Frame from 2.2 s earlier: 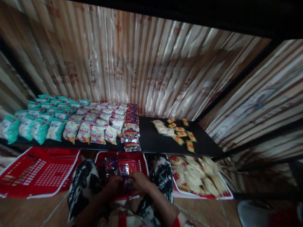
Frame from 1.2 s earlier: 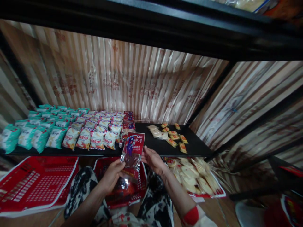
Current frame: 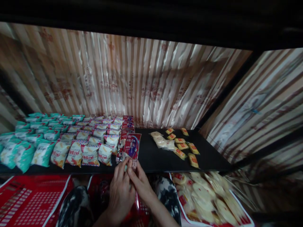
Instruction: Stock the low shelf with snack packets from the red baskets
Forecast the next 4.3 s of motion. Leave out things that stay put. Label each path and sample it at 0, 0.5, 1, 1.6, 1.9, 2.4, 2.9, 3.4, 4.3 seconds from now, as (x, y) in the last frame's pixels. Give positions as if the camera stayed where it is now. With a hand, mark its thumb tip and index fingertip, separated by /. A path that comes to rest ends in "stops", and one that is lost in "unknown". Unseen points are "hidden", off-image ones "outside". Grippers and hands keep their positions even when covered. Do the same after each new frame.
red and silver snack packet: (131, 150) (139, 136) (133, 124) (132, 119) (129, 119) (129, 120) stops
left hand: (130, 178)/(132, 161) (135, 159)/(138, 146) (133, 139)/(136, 131) (133, 129)/(134, 126) (132, 128)/(133, 125) (130, 129)/(130, 126) (135, 141)/(135, 133) (136, 148)/(133, 139) (134, 171)/(140, 168)
right hand: (129, 169)/(128, 158) (142, 137)/(141, 138) (135, 126)/(135, 127) (133, 121)/(135, 117) (132, 122)/(133, 118) (131, 122)/(131, 122) unknown

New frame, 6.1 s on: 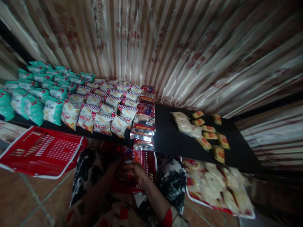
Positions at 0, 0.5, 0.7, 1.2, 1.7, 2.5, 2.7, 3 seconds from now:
red and silver snack packet: (125, 172) (119, 183) (112, 174) (147, 153) (168, 106) (153, 93) (152, 93) (150, 96)
right hand: (128, 166)/(129, 162) (126, 181)/(127, 180) (121, 187)/(122, 188) (159, 165)/(151, 159) (171, 109)/(169, 111) (155, 96)/(154, 97) (155, 98)/(154, 99) (154, 99)/(153, 100)

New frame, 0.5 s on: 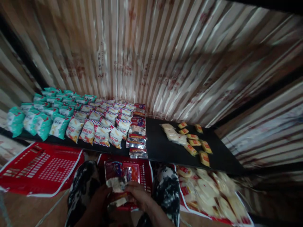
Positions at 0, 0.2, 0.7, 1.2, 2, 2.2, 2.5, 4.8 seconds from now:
red and silver snack packet: (116, 189) (111, 177) (137, 149) (152, 117) (142, 109) (141, 109) (140, 112) (140, 112)
right hand: (123, 188)/(124, 188) (119, 191)/(120, 194) (147, 157)/(142, 156) (156, 119)/(155, 121) (145, 111)/(144, 112) (145, 112)/(145, 113) (144, 114)/(144, 114) unknown

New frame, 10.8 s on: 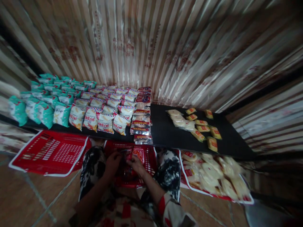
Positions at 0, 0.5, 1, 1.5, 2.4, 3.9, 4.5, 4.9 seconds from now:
red and silver snack packet: (125, 160) (121, 161) (117, 152) (142, 142) (145, 110) (142, 110) stops
left hand: (119, 157)/(122, 157) (113, 172)/(115, 163) (116, 170)/(114, 154) (131, 157)/(134, 144) (142, 133)/(142, 121) (125, 170)/(129, 165) unknown
right hand: (125, 160)/(127, 160) (121, 164)/(122, 163) (123, 165)/(119, 157) (142, 152)/(135, 152) (148, 109)/(149, 108) (136, 156)/(132, 152) (125, 177)/(121, 177) (127, 173)/(123, 172)

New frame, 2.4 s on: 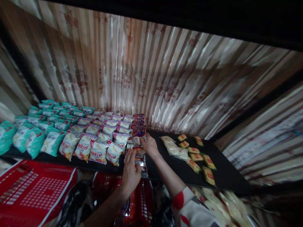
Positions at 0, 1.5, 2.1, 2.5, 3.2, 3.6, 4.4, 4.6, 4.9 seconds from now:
red and silver snack packet: hidden hidden hidden hidden (114, 205) (115, 209) (141, 186) (150, 183) (153, 171)
left hand: (136, 164)/(135, 150) (115, 216)/(120, 208) unknown
right hand: (142, 137)/(142, 136) (129, 194)/(125, 188) outside (117, 221)/(112, 220) (120, 210)/(119, 192) (124, 209)/(119, 200) (154, 196)/(147, 195) (158, 200)/(154, 190) (160, 179)/(159, 172)

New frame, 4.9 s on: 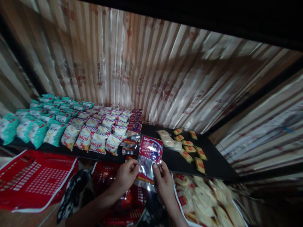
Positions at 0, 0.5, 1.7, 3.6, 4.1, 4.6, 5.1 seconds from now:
red and silver snack packet: (149, 161) (141, 127) (135, 122) stops
red and silver snack packet: hidden hidden hidden hidden hidden (116, 203) (126, 178)
left hand: (138, 166)/(139, 166) (136, 152)/(138, 139) (135, 141)/(137, 138) unknown
right hand: (154, 165)/(154, 160) (144, 125)/(145, 124) (137, 119)/(139, 117) unknown

